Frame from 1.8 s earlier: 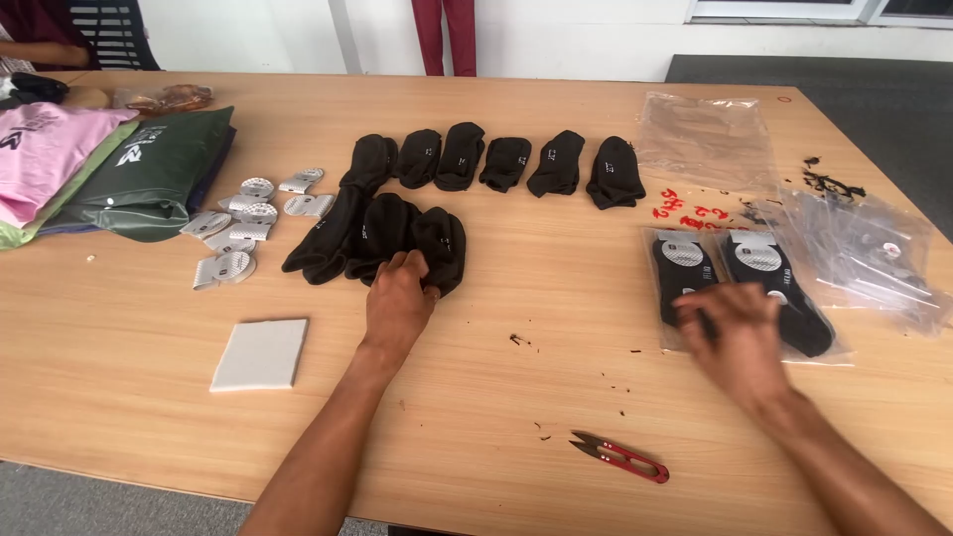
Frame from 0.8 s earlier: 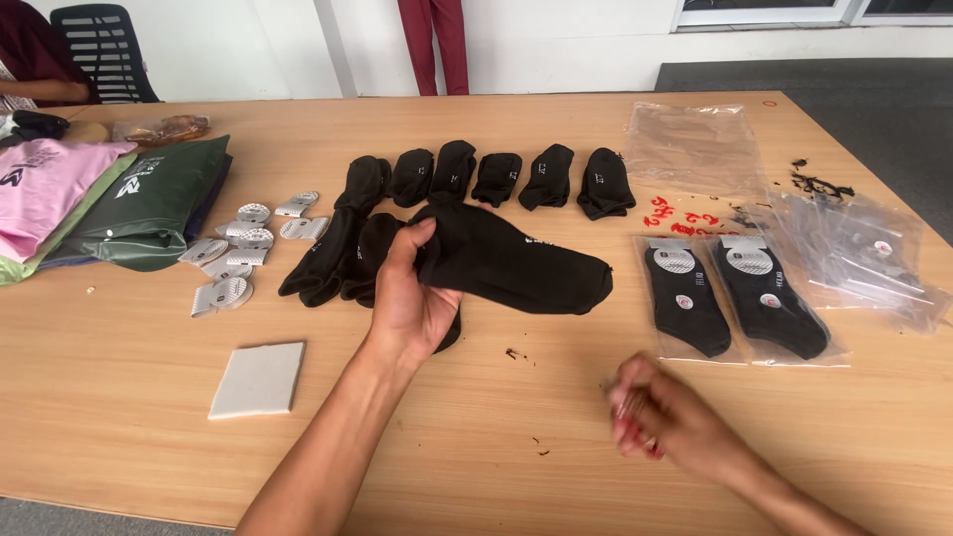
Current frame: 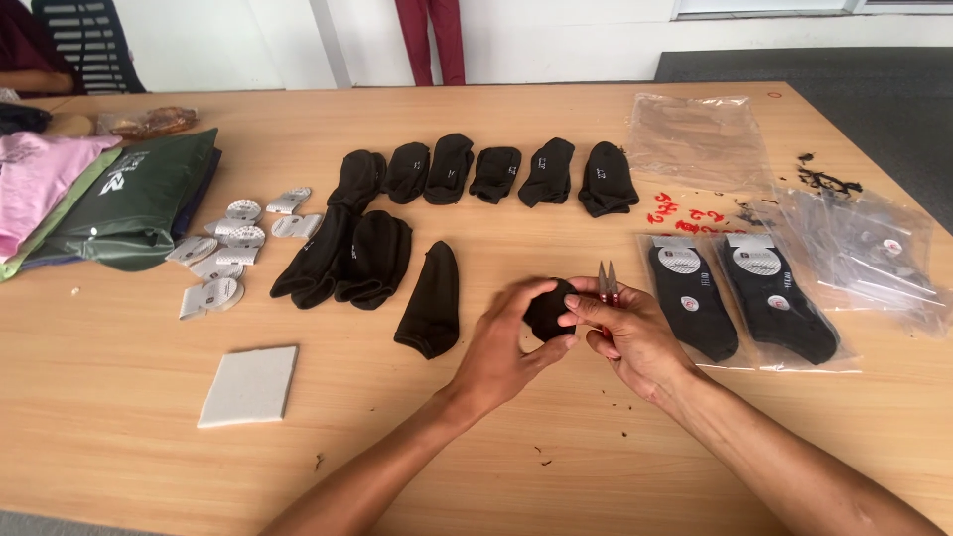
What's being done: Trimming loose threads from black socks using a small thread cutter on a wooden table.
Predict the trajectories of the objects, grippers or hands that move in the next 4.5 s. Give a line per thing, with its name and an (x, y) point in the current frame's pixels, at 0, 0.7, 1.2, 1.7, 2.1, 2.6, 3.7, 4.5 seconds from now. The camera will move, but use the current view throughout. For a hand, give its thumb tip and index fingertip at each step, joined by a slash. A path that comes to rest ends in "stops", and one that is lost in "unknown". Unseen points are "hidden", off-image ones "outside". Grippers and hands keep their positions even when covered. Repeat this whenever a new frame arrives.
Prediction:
black ankle sock: (549, 310) (572, 428) (561, 436) (545, 440) (545, 439) (598, 390) (543, 309) (546, 299)
red thread cutter: (609, 289) (629, 351) (638, 369) (640, 379) (641, 381) (678, 319) (649, 340) (687, 296)
left hand: (574, 342)/(553, 281) (586, 367)/(593, 365) (590, 387)/(592, 385) (585, 394)/(592, 394) (582, 395)/(590, 394) (585, 384)/(592, 338) (536, 329)/(516, 263) (511, 305)/(495, 271)
right hand: (569, 302)/(570, 287) (618, 352)/(603, 348) (613, 374)/(622, 387) (612, 387)/(628, 396) (614, 388)/(629, 398) (633, 330)/(633, 332) (602, 326)/(630, 347) (618, 307)/(668, 311)

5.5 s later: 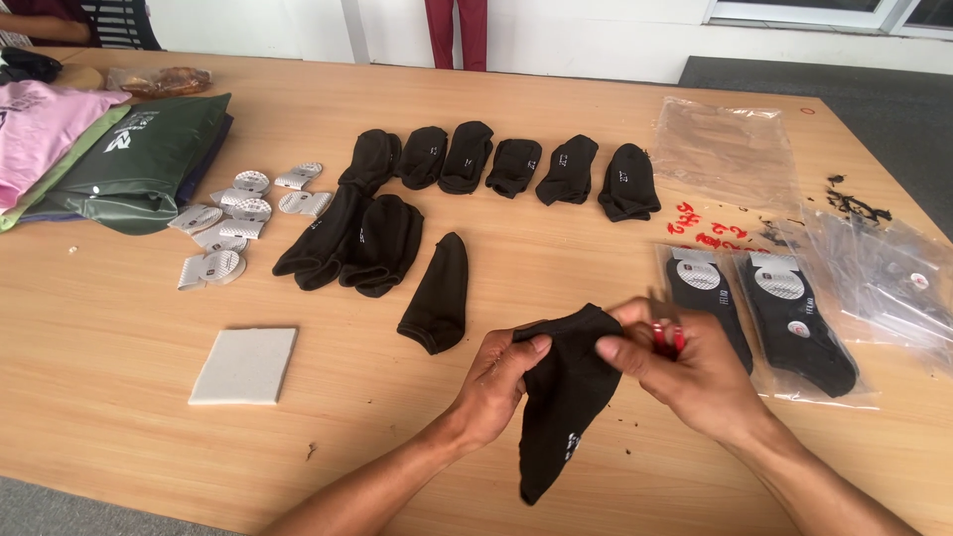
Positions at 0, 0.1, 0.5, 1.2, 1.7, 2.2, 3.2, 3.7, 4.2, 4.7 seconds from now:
black ankle sock: (566, 390) (567, 386) (567, 381) (570, 383) (568, 365) (567, 349) (560, 355) (573, 360) (560, 358) (565, 363)
red thread cutter: (666, 331) (681, 317) (668, 294) (624, 343) (658, 346) (641, 338) (645, 357) (647, 346) (636, 351) (649, 358)
left hand: (548, 339)/(552, 370) (538, 334)/(564, 359) (538, 309)/(566, 326) (549, 328)/(574, 330) (537, 297)/(572, 309) (583, 366)/(583, 317) (565, 344)/(555, 305) (588, 378)/(577, 310) (569, 359)/(566, 322) (575, 367)/(572, 323)
right hand: (601, 347)/(604, 349) (621, 336)/(623, 349) (645, 286)/(627, 304) (600, 344)/(623, 336) (615, 342)/(626, 332) (614, 328)/(615, 377) (626, 356)/(628, 359) (601, 347)/(600, 343) (619, 347)/(623, 363) (621, 351)/(623, 355)

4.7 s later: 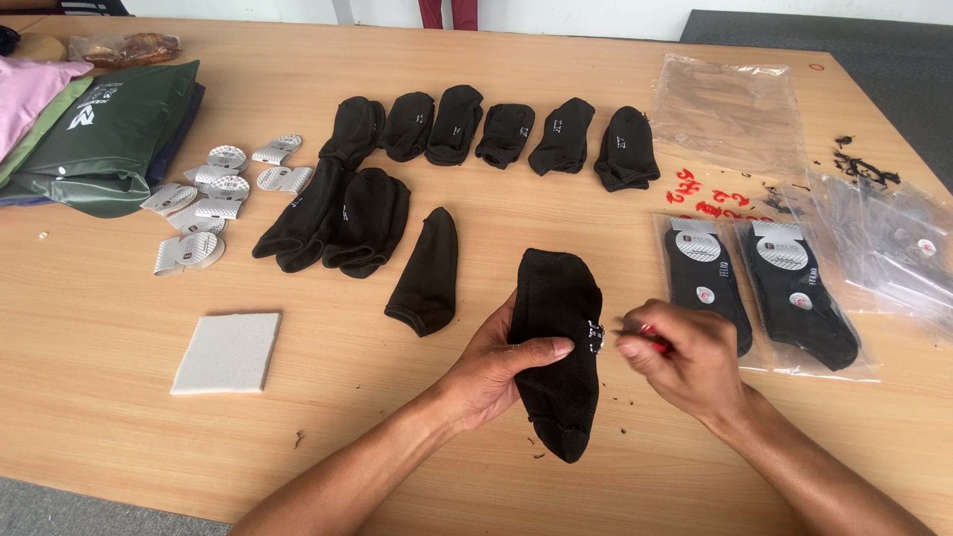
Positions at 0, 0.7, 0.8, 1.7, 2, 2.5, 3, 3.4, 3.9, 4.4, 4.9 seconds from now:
red thread cutter: (646, 338) (687, 324) (655, 342) (629, 335) (628, 336) (629, 336) (628, 351) stops
right hand: (618, 331)/(620, 335) (647, 300)/(639, 296) (619, 340)/(624, 331) (605, 333)/(615, 341) (604, 333)/(614, 342) (604, 332)/(615, 342) (603, 351)/(617, 352) (602, 347)/(616, 353) (600, 344)/(614, 356) (601, 338)/(617, 357) (596, 340)/(594, 328)

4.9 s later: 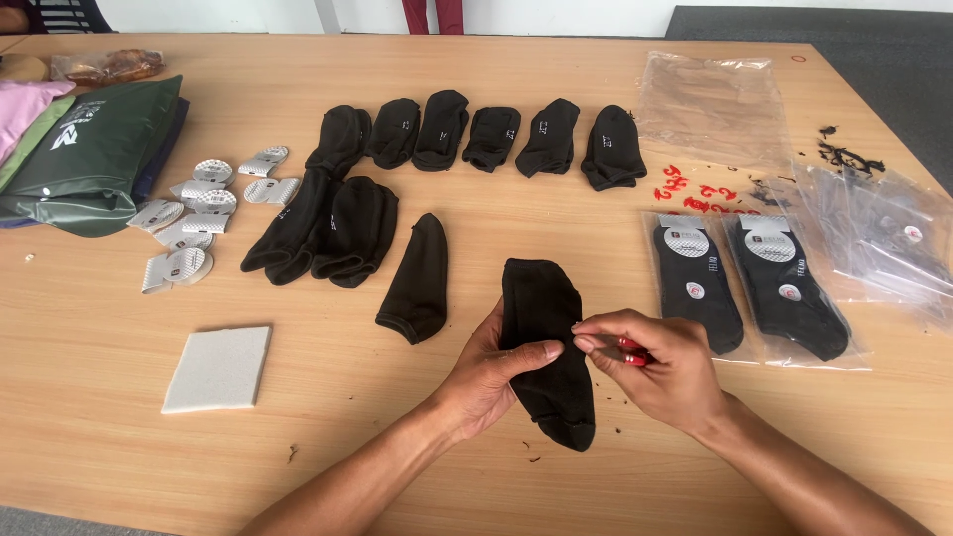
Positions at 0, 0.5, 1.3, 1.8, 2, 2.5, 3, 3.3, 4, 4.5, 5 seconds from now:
black ankle sock: (546, 345) (539, 340) (549, 354) (542, 337) (540, 334) (541, 331) (532, 323) (541, 332) (536, 328) (540, 334) (533, 321)
red thread cutter: (621, 350) (635, 326) (615, 345) (620, 341) (625, 337) (622, 341) (631, 341) (621, 347) (627, 324) (612, 333) (654, 332)
left hand: (560, 352)/(550, 310) (544, 338)/(538, 309) (552, 348)/(548, 317) (559, 348)/(546, 296) (559, 348)/(543, 293) (562, 351)/(542, 293) (563, 342)/(538, 290) (573, 354)/(551, 294) (558, 335)/(536, 288) (568, 343)/(542, 297) (566, 340)/(537, 287)
right hand: (584, 341)/(581, 329) (616, 329)/(607, 322) (590, 337)/(599, 351) (595, 337)/(607, 349) (602, 334)/(616, 342) (599, 339)/(611, 349) (603, 339)/(619, 342) (589, 333)/(585, 320) (604, 320)/(616, 332) (592, 328)/(612, 341) (611, 334)/(622, 320)

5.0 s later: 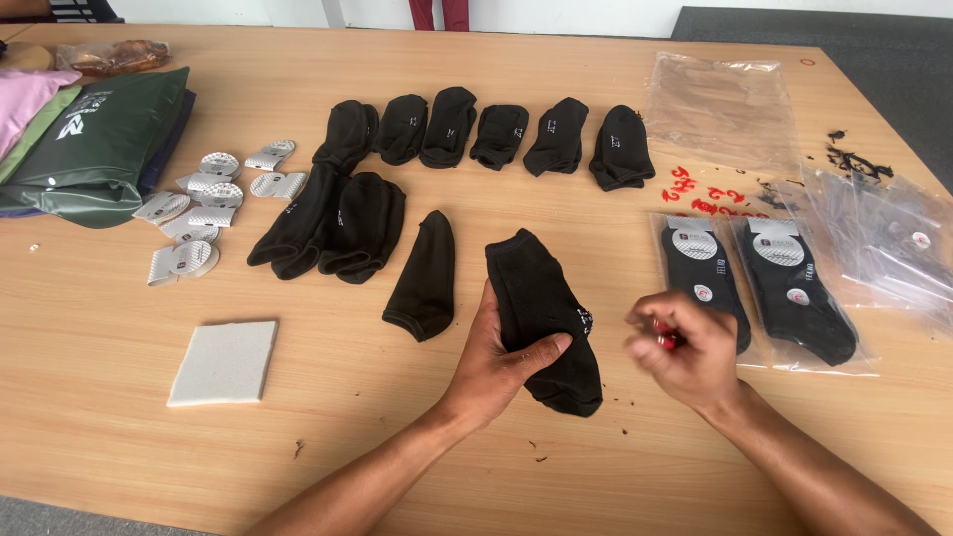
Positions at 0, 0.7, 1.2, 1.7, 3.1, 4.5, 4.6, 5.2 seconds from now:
black ankle sock: (542, 320) (544, 314) (552, 328) (535, 320) (539, 321) (538, 304) (512, 284) (496, 286)
red thread cutter: (663, 333) (671, 332) (669, 333) (673, 324) (618, 338) (694, 294) (681, 311) (622, 294)
left hand: (575, 340)/(546, 287) (550, 334)/(541, 260) (552, 349)/(546, 277) (565, 341)/(540, 268) (580, 356)/(554, 292) (560, 335)/(516, 235) (526, 299)/(500, 229) (457, 254)/(466, 242)
right hand: (619, 334)/(630, 321) (650, 330)/(643, 348) (607, 348)/(603, 339) (616, 344)/(608, 337) (595, 333)/(615, 348) (643, 286)/(657, 321) (635, 330)/(650, 354) (602, 299)/(609, 326)

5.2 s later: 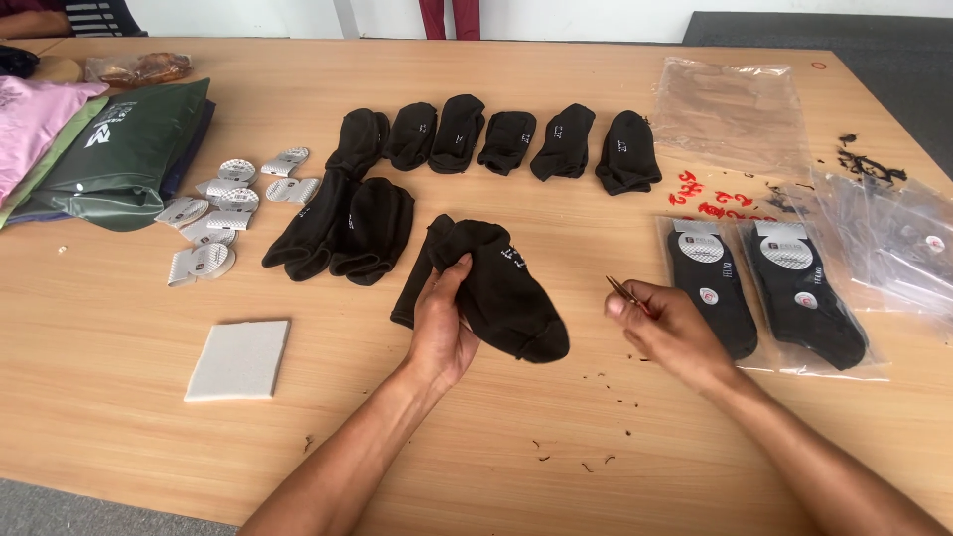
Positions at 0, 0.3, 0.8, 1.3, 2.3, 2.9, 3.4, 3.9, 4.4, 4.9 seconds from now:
black ankle sock: (503, 290) (516, 298) (475, 250) (494, 239) (543, 237) (550, 199) (561, 216) (555, 213) (577, 239) (572, 199)
red thread cutter: (628, 298) (637, 321) (610, 294) (592, 308) (609, 319) stops
left hand: (465, 258)/(475, 247) (470, 266)/(479, 252) (464, 241)/(437, 264) (466, 181)/(461, 198) (540, 197)/(511, 207) (522, 192)/(532, 179) (513, 193)/(543, 197) (532, 183)/(558, 183) (532, 220)/(563, 203) (498, 174)/(502, 193)
right hand: (609, 303)/(616, 330) (597, 321)/(596, 340) (609, 306)/(612, 303) (597, 320)/(600, 293) (620, 198)/(599, 244) (581, 214)/(586, 178) (585, 187)/(564, 173) (580, 191)/(566, 132) (597, 213)/(565, 114) (618, 162)/(598, 152)

